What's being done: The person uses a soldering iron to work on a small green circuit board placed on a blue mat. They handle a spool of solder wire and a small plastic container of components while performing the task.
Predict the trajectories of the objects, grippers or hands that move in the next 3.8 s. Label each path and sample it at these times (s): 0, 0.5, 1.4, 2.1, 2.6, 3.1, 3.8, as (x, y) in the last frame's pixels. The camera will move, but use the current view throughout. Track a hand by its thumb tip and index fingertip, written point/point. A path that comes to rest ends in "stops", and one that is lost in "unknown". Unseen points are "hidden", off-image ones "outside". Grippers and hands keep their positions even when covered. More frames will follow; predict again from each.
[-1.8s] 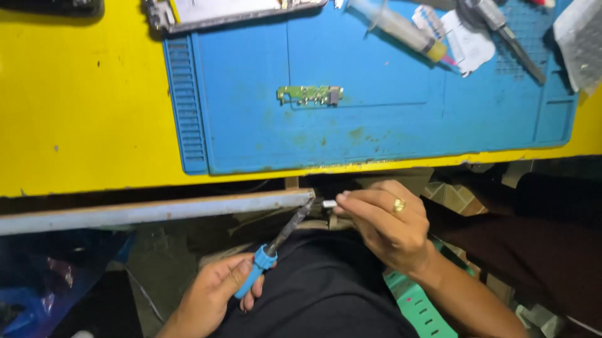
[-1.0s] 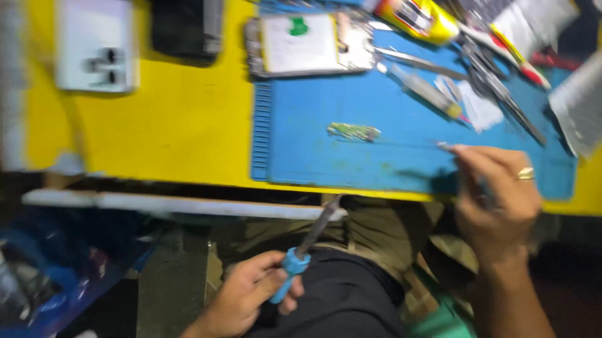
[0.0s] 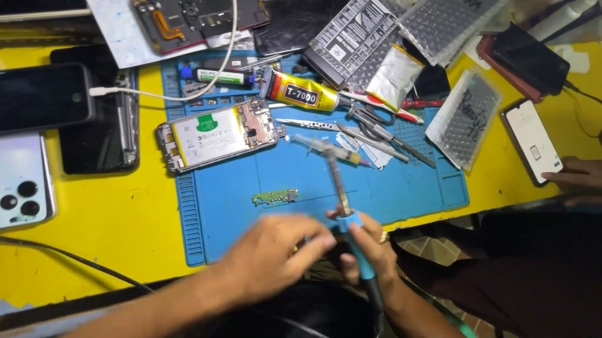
blue-handled soldering iron: (350, 223) (377, 230) (350, 234) (355, 241) (357, 242) (351, 238) (352, 239)
flux syringe with pink tip: (331, 151) (327, 158) (221, 164) hidden hidden hidden hidden
left hand: (331, 243)/(327, 248) (295, 147)/(296, 155) (199, 131)/(229, 162) (234, 143)/(242, 184) (230, 141)/(239, 182) (230, 146)/(240, 185) (236, 146)/(244, 186)
right hand: (346, 259)/(350, 227) (374, 249)/(377, 234) (349, 242)/(344, 236) (349, 246)/(347, 244) (352, 243)/(348, 245) (354, 248)/(346, 244) (354, 250)/(347, 245)

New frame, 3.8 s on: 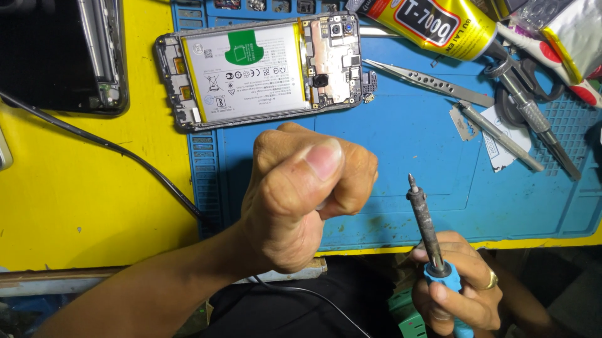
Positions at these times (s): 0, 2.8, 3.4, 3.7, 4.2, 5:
blue-handled soldering iron: (441, 276) (526, 275) (421, 293) (397, 281) (392, 276) (392, 278)
small green circuit board: (339, 188) (339, 188) (333, 191) (329, 193) stops
right hand: (438, 290)/(435, 288) (514, 294)/(517, 257) (426, 313)/(406, 290) (401, 299)/(381, 282) (393, 287)/(378, 277) (390, 277)/(377, 278)

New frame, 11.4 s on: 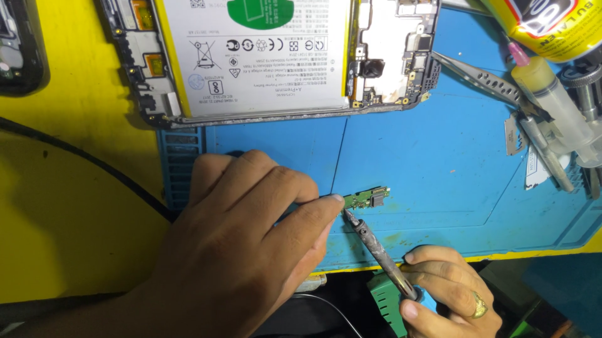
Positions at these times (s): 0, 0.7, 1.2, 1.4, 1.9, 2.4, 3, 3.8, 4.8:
left hand: (325, 207)/(326, 206) (324, 207)/(327, 206) (327, 208)/(327, 205) (327, 211)/(328, 203) (329, 207)/(331, 205) (331, 202)/(325, 214) (325, 201)/(323, 219) (324, 203)/(323, 221) (326, 200)/(319, 224)

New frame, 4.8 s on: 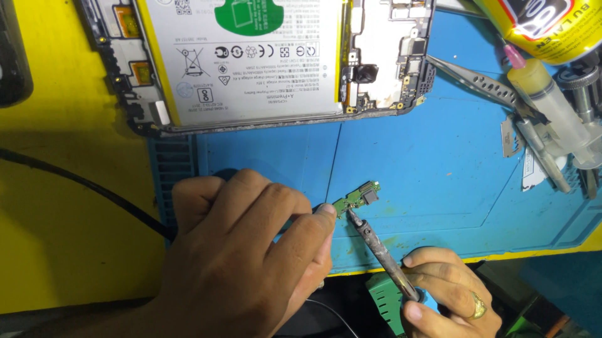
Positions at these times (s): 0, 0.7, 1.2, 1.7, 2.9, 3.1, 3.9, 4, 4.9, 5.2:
left hand: (321, 205)/(314, 230) (319, 201)/(312, 230) (319, 200)/(312, 234) (317, 201)/(314, 230) (317, 204)/(317, 230) (315, 203)/(318, 228) (315, 205)/(320, 224) (316, 203)/(319, 225) (315, 229)/(330, 213) (314, 217)/(333, 213)

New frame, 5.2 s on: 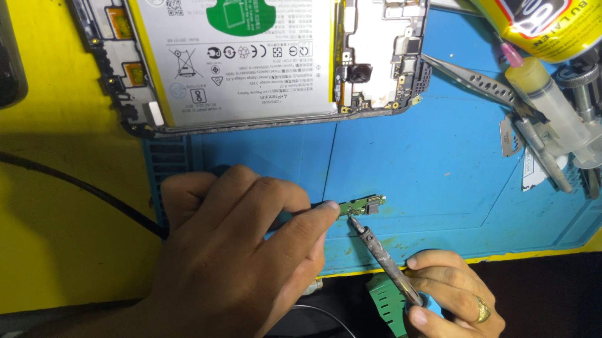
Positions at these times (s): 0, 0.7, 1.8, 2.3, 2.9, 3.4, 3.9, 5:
blue-handled soldering iron: (423, 308) (421, 307) (415, 310) (416, 310) outside outside outside (263, 335)
small green circuit board: (348, 207) (346, 208) (346, 207) (347, 207) (352, 221) (362, 242) stops
metal craft knife: (542, 155) (542, 155) (542, 155) (542, 155) (542, 155) (542, 155) (549, 120) (388, 289)
left hand: (310, 217)/(328, 213) (307, 208)/(323, 219) (311, 210)/(321, 219) (316, 211)/(323, 221) (365, 279)/(341, 268) outside outside outside/(280, 330)
right hand: (414, 305)/(412, 304) (415, 304)/(409, 305) (408, 308)/(401, 309) (408, 309)/(402, 308) outside outside (568, 179)/(570, 170) (368, 313)/(365, 316)

